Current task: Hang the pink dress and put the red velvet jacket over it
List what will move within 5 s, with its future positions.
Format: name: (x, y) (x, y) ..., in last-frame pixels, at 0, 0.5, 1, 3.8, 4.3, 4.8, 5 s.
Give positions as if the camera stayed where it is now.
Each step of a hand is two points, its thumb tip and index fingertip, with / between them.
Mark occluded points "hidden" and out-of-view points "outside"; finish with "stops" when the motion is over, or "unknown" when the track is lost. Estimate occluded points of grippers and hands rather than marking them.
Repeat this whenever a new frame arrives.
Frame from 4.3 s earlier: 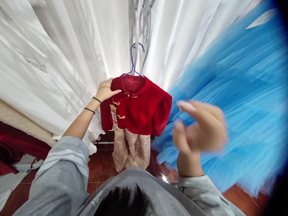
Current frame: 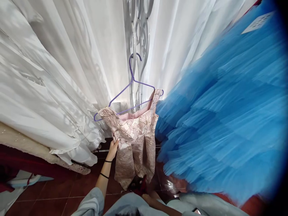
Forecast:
pink brocade dress: (134, 139) (134, 141) (136, 141) (137, 169) (137, 169) (136, 168) (136, 159)
left hand: (120, 138)/(119, 139) (92, 116)/(92, 108) (105, 105)/(104, 105) unknown

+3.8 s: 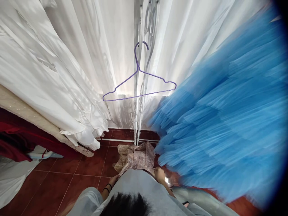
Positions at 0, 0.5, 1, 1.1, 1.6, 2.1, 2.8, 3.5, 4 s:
pink brocade dress: (136, 158) (135, 158) (134, 157) (135, 149) (127, 137) (131, 131) (142, 128) (141, 126) (136, 131)

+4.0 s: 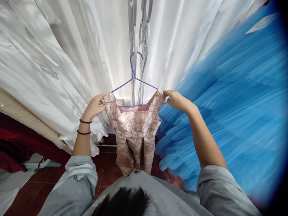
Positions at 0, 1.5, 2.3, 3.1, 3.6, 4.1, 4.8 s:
pink brocade dress: (135, 134) (134, 135) (134, 136) (133, 124) stops
left hand: (105, 104)/(109, 97) (116, 134)/(116, 131) (108, 95)/(108, 95) (111, 117)/(102, 112) unknown
right hand: (167, 99)/(159, 95) (156, 139)/(156, 135) (162, 90)/(159, 91) unknown

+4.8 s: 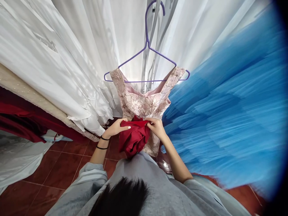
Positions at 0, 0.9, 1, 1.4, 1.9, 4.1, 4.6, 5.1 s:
red velvet jacket: (134, 136) (155, 129) (156, 132) (152, 125) (136, 139) hidden (110, 106) (125, 72)
left hand: (132, 127)/(126, 126) (137, 142)/(133, 140) (135, 137)/(133, 138) (118, 126)/(119, 124) (122, 125)/(121, 124) unknown
right hand: (148, 123)/(143, 120) (173, 104)/(164, 99) (180, 102)/(171, 101) (181, 119)/(177, 113) (157, 130)/(152, 118) unknown

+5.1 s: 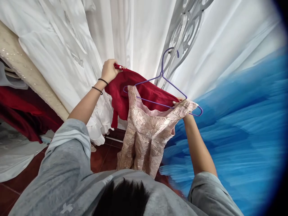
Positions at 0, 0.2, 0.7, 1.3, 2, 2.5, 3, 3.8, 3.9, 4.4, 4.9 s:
red velvet jacket: (137, 91) (149, 90) (145, 106) (158, 108) (154, 112) (153, 113) (154, 112) (156, 110) (156, 110) (157, 113) (157, 113)
left hand: (122, 70)/(117, 69) (131, 76)/(128, 76) (142, 95)/(142, 89) (139, 91)/(137, 91) (138, 93)/(137, 92) (153, 95)/(154, 97) (147, 93)/(142, 90) (148, 100)/(150, 99) (147, 101)/(150, 100) (159, 95)/(156, 97) (157, 95)/(155, 97)
right hand: (172, 101)/(173, 100) (186, 100)/(186, 97) (180, 117)/(180, 115) (217, 100)/(218, 102) (150, 127)/(151, 121) (166, 108)/(167, 104) (166, 104)/(168, 103) (154, 113)/(155, 108) (148, 118)/(148, 115) (180, 118)/(179, 116) (133, 118)/(136, 106)

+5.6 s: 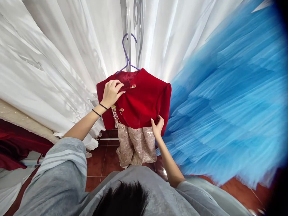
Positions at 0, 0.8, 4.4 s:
red velvet jacket: (136, 101) (131, 101) (129, 168)
left hand: (124, 92)/(123, 86) (108, 88)/(104, 90) (89, 96)/(96, 92)
right hand: (152, 120)/(156, 117) (152, 82)/(154, 80) (159, 104)/(161, 100)

